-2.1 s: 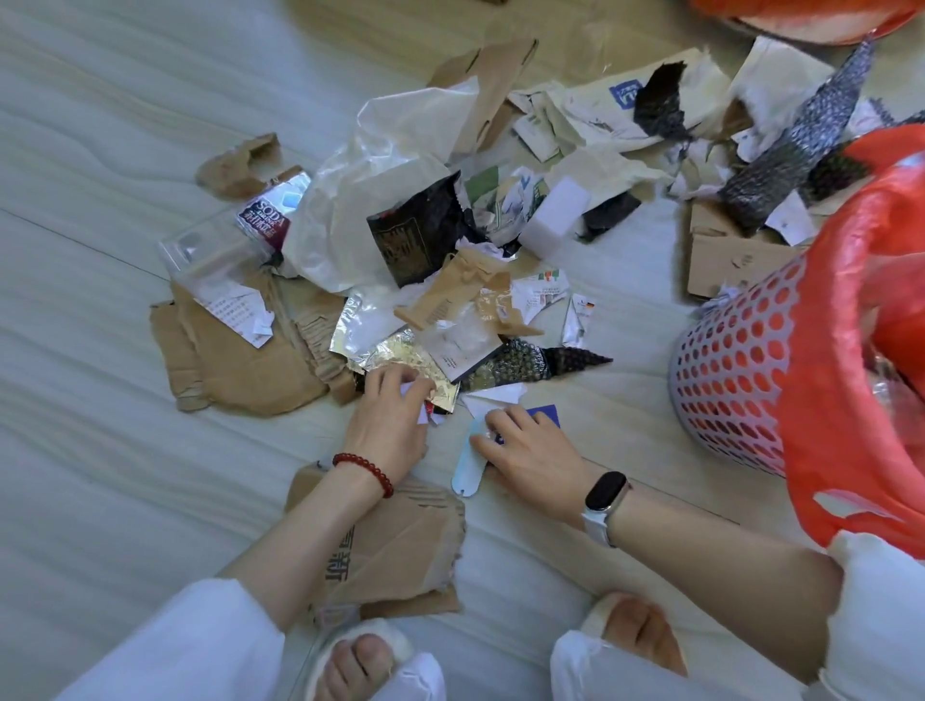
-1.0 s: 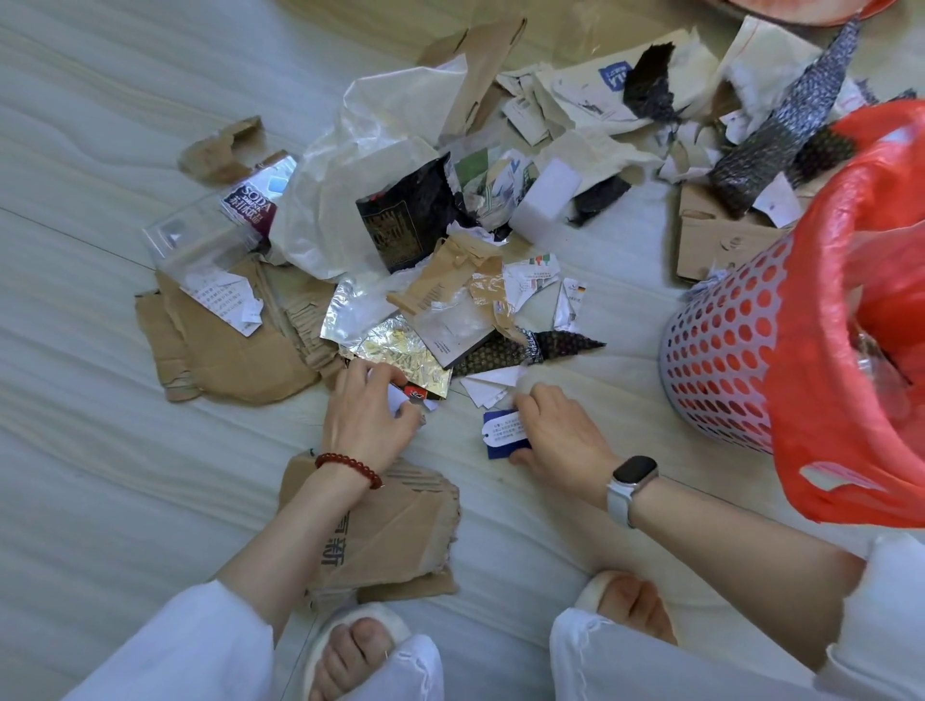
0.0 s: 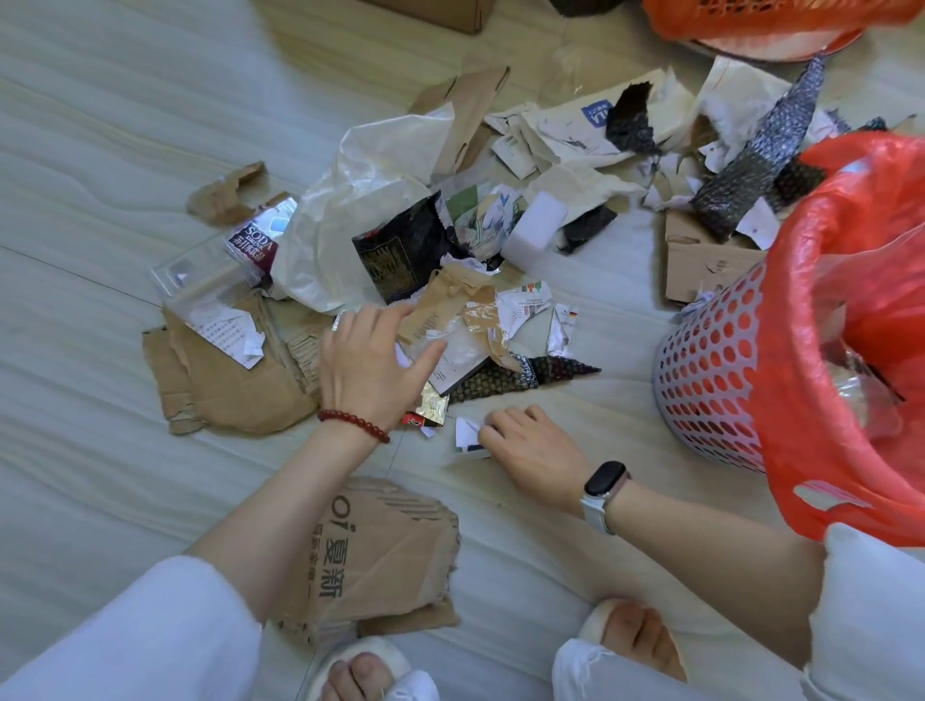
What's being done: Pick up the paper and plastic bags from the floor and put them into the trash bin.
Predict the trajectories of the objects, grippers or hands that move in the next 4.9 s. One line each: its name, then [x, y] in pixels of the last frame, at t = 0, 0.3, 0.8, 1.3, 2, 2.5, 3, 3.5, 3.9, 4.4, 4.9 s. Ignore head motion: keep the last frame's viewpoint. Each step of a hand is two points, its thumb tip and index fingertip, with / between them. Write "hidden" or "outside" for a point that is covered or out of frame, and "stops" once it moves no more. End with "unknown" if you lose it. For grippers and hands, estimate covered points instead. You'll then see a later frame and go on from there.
blue card with paper tags: [474, 437] [472, 461] [525, 400] [470, 412] [500, 431] [474, 423] [497, 446] outside outside [825, 417] [825, 417]
crumpled brown tape and wrappers: [460, 308] [473, 310] [458, 392] [387, 420] [358, 412] [337, 419] [306, 395] [885, 140] [875, 410] [794, 318] hidden
black bubble wrap strip: [520, 374] [520, 374] [510, 374] [487, 383] [511, 392] [483, 390] [501, 405] [844, 429] [844, 429] hidden hidden
left hand: [442, 339]/[410, 315] [501, 349]/[484, 283] [428, 397]/[428, 395] [385, 397]/[389, 412] [379, 401]/[395, 345] [360, 417]/[363, 355] [342, 369]/[345, 375] outside outside [895, 256]/[855, 170] [527, 147]/[539, 137]
right hand: [520, 461]/[498, 446] [504, 456]/[489, 456] [538, 407]/[537, 398] [515, 427]/[506, 413] [533, 434]/[491, 406] [521, 447]/[463, 410] [501, 444]/[486, 432] outside outside [840, 368]/[810, 334] [653, 183]/[629, 182]

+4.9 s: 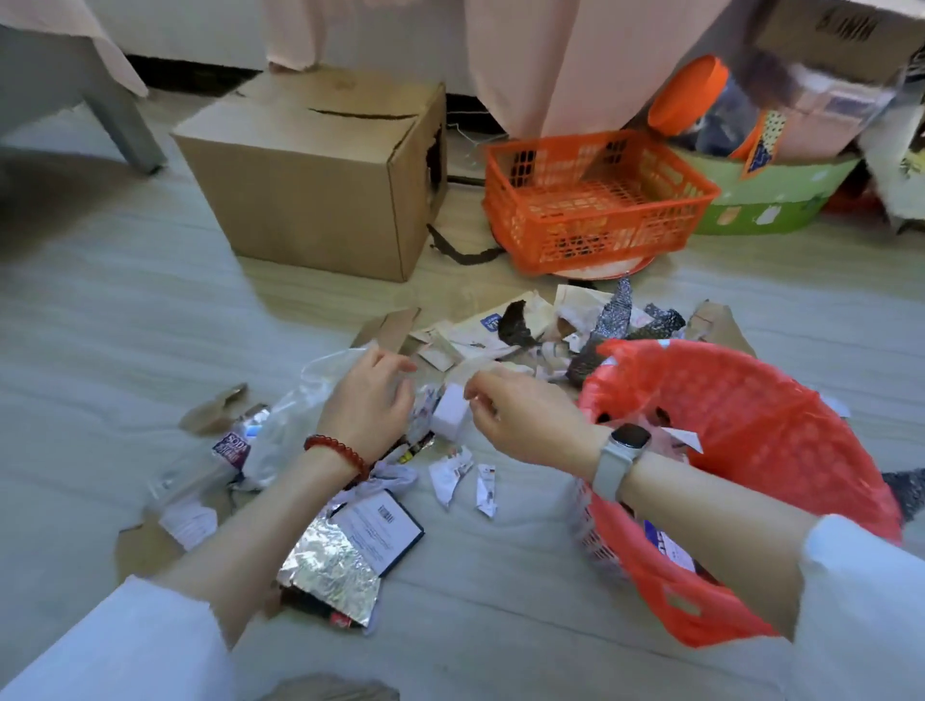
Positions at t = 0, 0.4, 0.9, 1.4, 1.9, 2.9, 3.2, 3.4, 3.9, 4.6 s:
shiny foil wrapper: [330, 569] [324, 559] [363, 608] [343, 601] [358, 663] [358, 592] [378, 600] [381, 607] [369, 593] [358, 562]
black-edged card with barcode label: [376, 529] [376, 529] [376, 529] [376, 529] [434, 619] [454, 686] [446, 687] [435, 684] [435, 665] [446, 595]
torn corrugated cardboard piece: [248, 526] [248, 526] [304, 550] [307, 539] [297, 569] stops
white wrapper scrap with colored print: [449, 473] [445, 476] [450, 505] [459, 530] [470, 558] [475, 597] [447, 675] [428, 688] [421, 660] [436, 590]
left hand: [407, 375]/[417, 366] [369, 587]/[343, 514] [362, 627]/[362, 599] [321, 586]/[329, 575] [375, 664]/[391, 587] [346, 607]/[352, 601] [366, 612]/[383, 574] [365, 623]/[379, 579] [355, 629]/[366, 582] [366, 560]/[362, 539]
right hand: [479, 389]/[472, 386] [437, 499]/[434, 465] [453, 508]/[463, 509] [440, 526]/[441, 519] [448, 594]/[471, 561] [504, 619]/[493, 603] [464, 666]/[479, 661] [450, 684]/[453, 635] [471, 669]/[458, 640] [469, 595]/[457, 577]

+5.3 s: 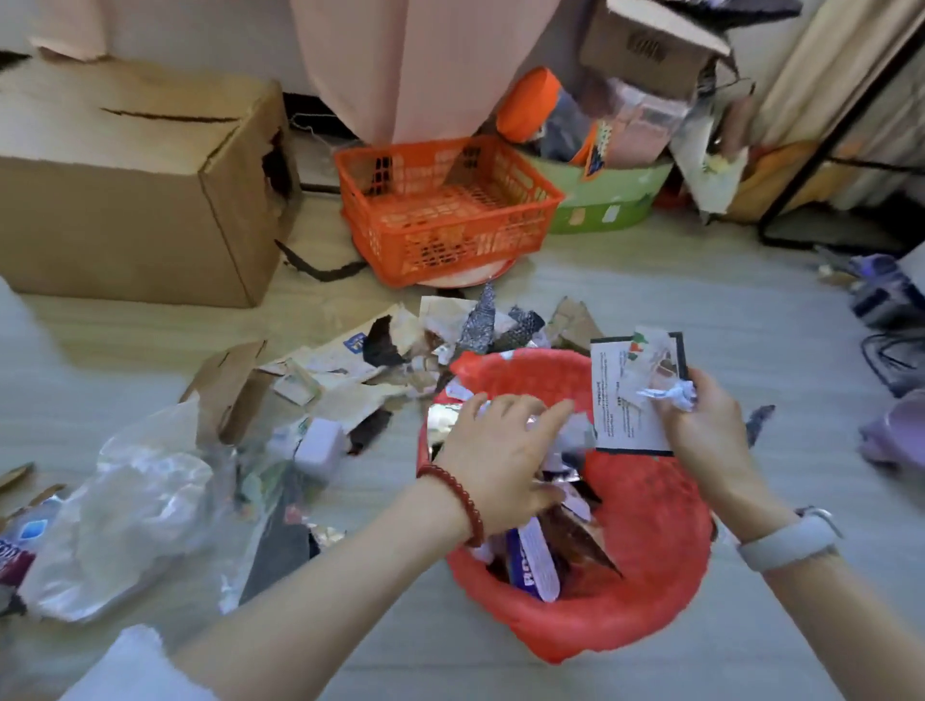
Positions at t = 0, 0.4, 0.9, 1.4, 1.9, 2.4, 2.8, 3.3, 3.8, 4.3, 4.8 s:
shiny foil wrapper: [506, 431] [487, 458] [487, 458] [487, 458] hidden hidden hidden hidden hidden hidden hidden
black-edged card with barcode label: [637, 393] [523, 488] [516, 521] stops
white plastic bag: [123, 520] [123, 520] [123, 520] [123, 520] [123, 520] [123, 520] [123, 520] [157, 535] [183, 513] [219, 533] [200, 532]
black pouch with clear plastic sleeve: [275, 542] [275, 542] [275, 542] [275, 542] [274, 575] [229, 612] [224, 588] [284, 504] [244, 488] [270, 488] [267, 457]
white wrapper scrap with colored print: [647, 366] [515, 474] hidden hidden hidden hidden hidden hidden hidden hidden hidden
left hand: [556, 483]/[561, 397] [471, 458]/[466, 419] [431, 421]/[434, 385] [137, 514]/[145, 488] [152, 613]/[158, 563] [249, 621]/[246, 534] [210, 576]/[192, 547] [148, 575]/[163, 537] [143, 544]/[138, 506] [232, 597]/[214, 540] [160, 583]/[147, 492]
right hand: [658, 392]/[655, 391] [534, 488]/[519, 411] [501, 481]/[488, 448] [255, 505]/[278, 484] [301, 569]/[301, 535] [220, 581]/[199, 565] [239, 555]/[251, 558] [314, 489]/[308, 487] [216, 520]/[170, 533] [235, 543]/[199, 545] [300, 442]/[295, 440]

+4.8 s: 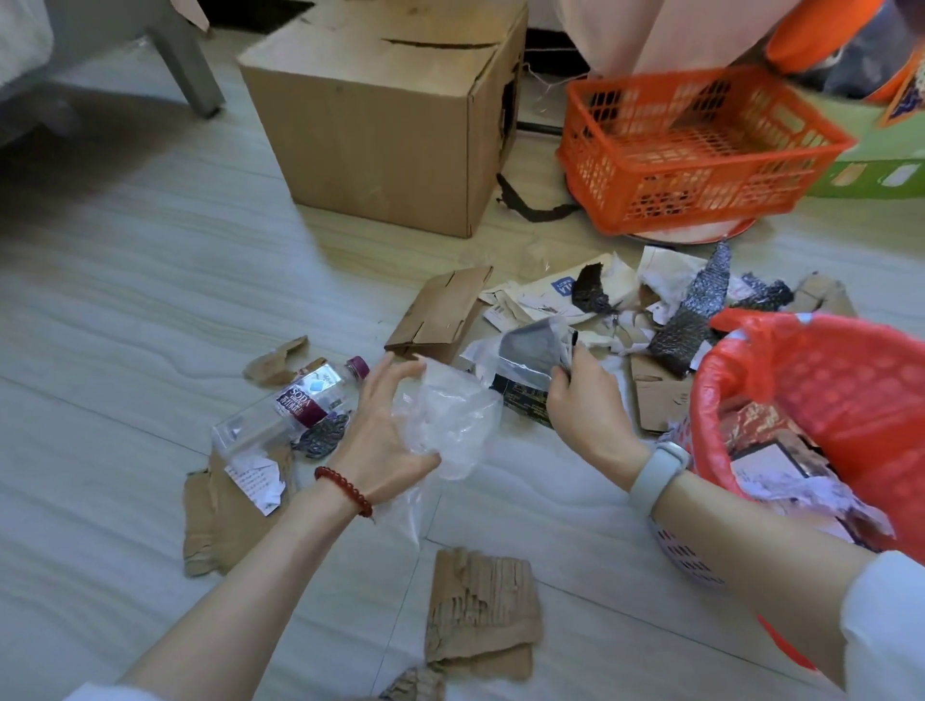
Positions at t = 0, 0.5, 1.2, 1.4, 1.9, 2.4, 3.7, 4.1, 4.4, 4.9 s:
white plastic bag: [441, 422] [646, 362] [774, 456] [712, 475] [712, 475] [712, 475] hidden hidden hidden hidden
black pouch with clear plastic sleeve: [529, 367] [854, 247] outside [907, 414] [743, 475] [742, 478] hidden hidden hidden hidden
clear soda bottle with purple cap: [289, 409] [289, 409] [289, 409] [289, 409] [289, 409] [289, 409] [289, 409] [295, 406] [275, 376] [275, 376]
torn white printed paper: [256, 480] [256, 480] [256, 480] [256, 480] [256, 480] [256, 480] [256, 480] [234, 470] hidden hidden
green and orange snack wrapper: [471, 405] [471, 405] [471, 405] [471, 405] [471, 405] [471, 405] [441, 428] [421, 444] [412, 444] [410, 442]
small dark bubble wrap scrap: [322, 435] [322, 435] [322, 435] [322, 435] [322, 435] [322, 435] [382, 480] [340, 476] [312, 473] [263, 467]
left hand: [435, 451]/[431, 373] [686, 347]/[733, 262] [868, 527]/[854, 474] [812, 421]/[759, 434] [715, 403]/[720, 341] [743, 385]/[727, 346] [390, 495]/[387, 480] [288, 428]/[295, 414] [284, 439]/[263, 420] [273, 482]/[284, 465]
right hand: [562, 361]/[553, 358] [917, 243]/outside outside outside [750, 547]/[710, 469] [751, 482]/[732, 471] [461, 431]/[445, 415] [442, 443]/[429, 435] [431, 445]/[421, 435] [428, 445]/[419, 430]

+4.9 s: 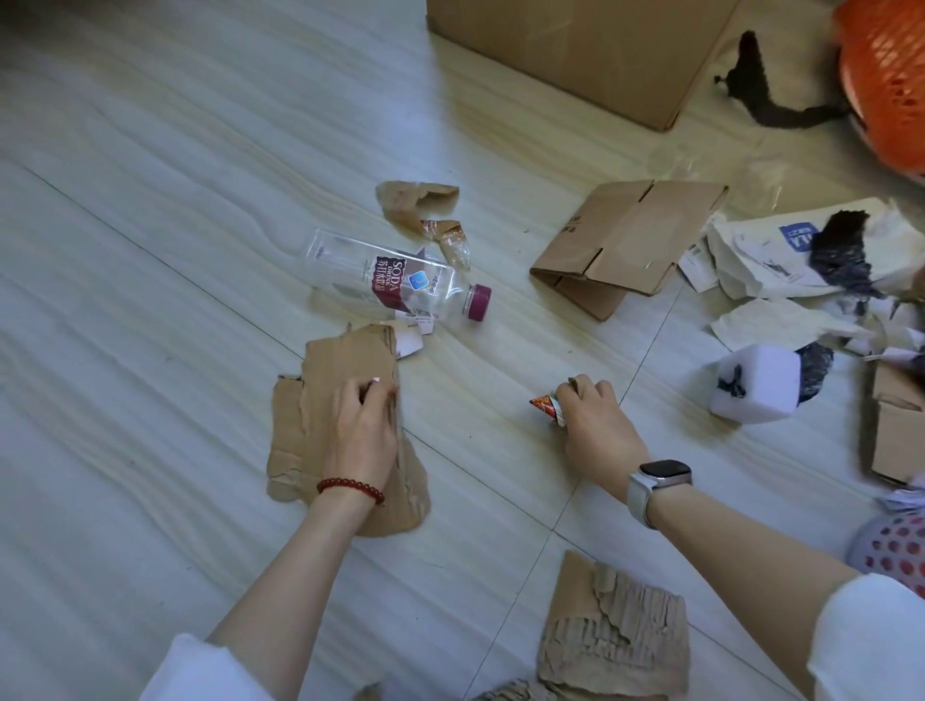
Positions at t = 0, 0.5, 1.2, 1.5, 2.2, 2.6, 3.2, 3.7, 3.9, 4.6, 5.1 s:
clear soda bottle with purple cap: [396, 279] [396, 279] [477, 316] [514, 297] stops
torn white printed paper: hidden hidden hidden [519, 389] outside hidden hidden hidden hidden hidden hidden
green and orange snack wrapper: [551, 406] [548, 408] [564, 414] [647, 375] outside outside stops
small white paper scrap: [406, 340] [406, 340] [406, 340] [406, 340] [406, 340] [406, 340] [406, 340] [459, 374] [477, 385] [526, 417] [630, 409]
left hand: [376, 410]/[392, 393] [448, 340]/[422, 322] [462, 401]/[464, 385] [498, 389]/[505, 381] outside outside outside [471, 411]/[465, 358] [434, 441]/[449, 427] [508, 467]/[557, 437] [566, 384]/[592, 371]
right hand: [573, 415]/[559, 390] [572, 409]/[557, 388] [592, 421]/[571, 397] [638, 398]/[648, 388] outside outside outside [618, 435]/[607, 388] [582, 385]/[608, 344] [666, 385]/[651, 354] [647, 378]/[622, 385]

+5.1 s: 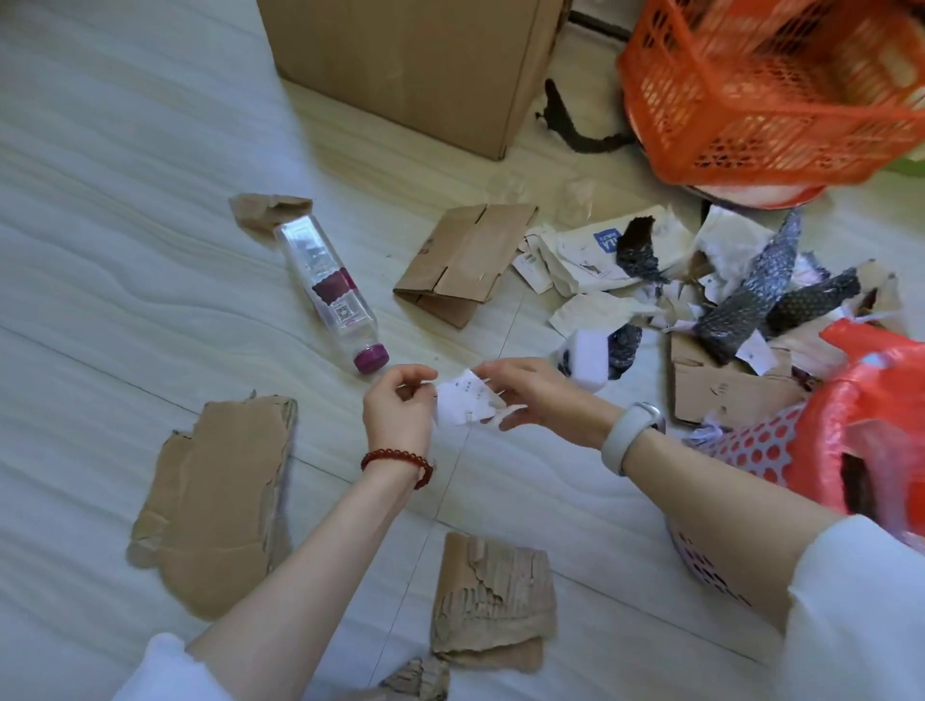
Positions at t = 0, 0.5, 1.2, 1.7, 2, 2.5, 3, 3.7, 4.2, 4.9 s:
folded cardboard sheet: [467, 254] [467, 254] [467, 254] [467, 254] [462, 273] [403, 385] [403, 385] [403, 385] [403, 385] hidden
small brown cardboard scrap with tape: [269, 212] [269, 212] [269, 212] [269, 212] [327, 224] [443, 248] [444, 256] [443, 268] [698, 195] [776, 451]
small white paper scrap: [465, 400] outside hidden hidden hidden hidden hidden hidden [809, 568] [809, 568]
clear crumpled plastic scraps: [575, 199] [575, 199] [575, 199] [575, 199] [575, 199] [575, 199] [565, 187] [525, 247] [903, 175] [879, 477]
left hand: [420, 387]/[433, 373] [637, 317]/[637, 281] [455, 161]/[454, 157] [301, 190]/[270, 157] [310, 211]/[318, 209] [450, 250]/[443, 209] [452, 252]/[443, 210] [425, 264]/[440, 245] [708, 168]/[737, 156] [917, 405]/[924, 370]
right hand: [478, 372]/[465, 381] outside [610, 215]/[596, 213] [468, 187]/[463, 181] [455, 229]/[466, 208] [489, 197]/[499, 157] [550, 159]/[573, 137] [522, 260]/[517, 215] [861, 169]/outside [825, 519]/[867, 446]

